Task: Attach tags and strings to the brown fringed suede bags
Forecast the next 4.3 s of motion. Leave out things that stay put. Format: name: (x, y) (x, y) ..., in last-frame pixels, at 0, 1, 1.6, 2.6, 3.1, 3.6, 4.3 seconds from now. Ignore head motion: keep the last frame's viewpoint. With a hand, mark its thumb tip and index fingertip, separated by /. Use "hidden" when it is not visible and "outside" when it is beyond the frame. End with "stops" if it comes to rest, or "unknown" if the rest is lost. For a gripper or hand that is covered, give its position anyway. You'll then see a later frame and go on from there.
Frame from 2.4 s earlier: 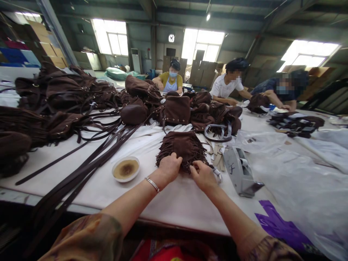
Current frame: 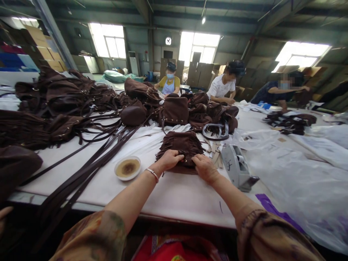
brown fringed suede bag: (181, 150) (180, 150) (181, 148) (185, 145) (189, 148) stops
plastic-wrapped bag strap: hidden hidden hidden (173, 161) (187, 190) (181, 203) (169, 226)
left hand: (184, 156)/(183, 161) (161, 160)/(162, 161) (168, 156)/(169, 152) (170, 153)/(171, 153) (173, 154)/(173, 154) (174, 155)/(173, 155) (177, 155)/(175, 154)
right hand: (196, 164)/(192, 162) (194, 164)/(189, 160) (195, 155)/(193, 155) (172, 164)/(170, 156) (177, 206)/(176, 204) unknown

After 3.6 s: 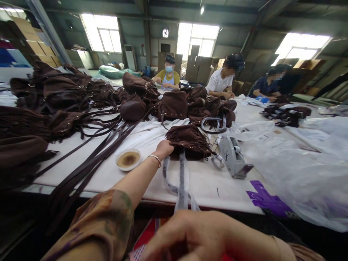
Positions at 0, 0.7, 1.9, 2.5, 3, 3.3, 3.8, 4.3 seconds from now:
plastic-wrapped bag strap: (181, 190) (171, 210) (181, 214) stops
left hand: (174, 147)/(173, 147) (177, 147)/(175, 146) (165, 146)/(166, 148) (168, 153)/(166, 152) (170, 149)/(167, 151) (169, 149)/(167, 151) (171, 155)/(166, 154) (166, 154)/(165, 154)

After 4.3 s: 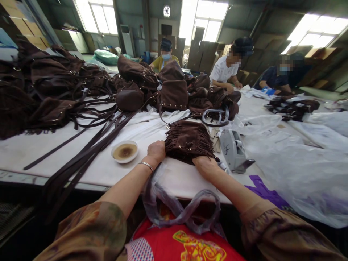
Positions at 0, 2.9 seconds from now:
right hand: (199, 164)/(195, 165) (187, 162)/(179, 157)

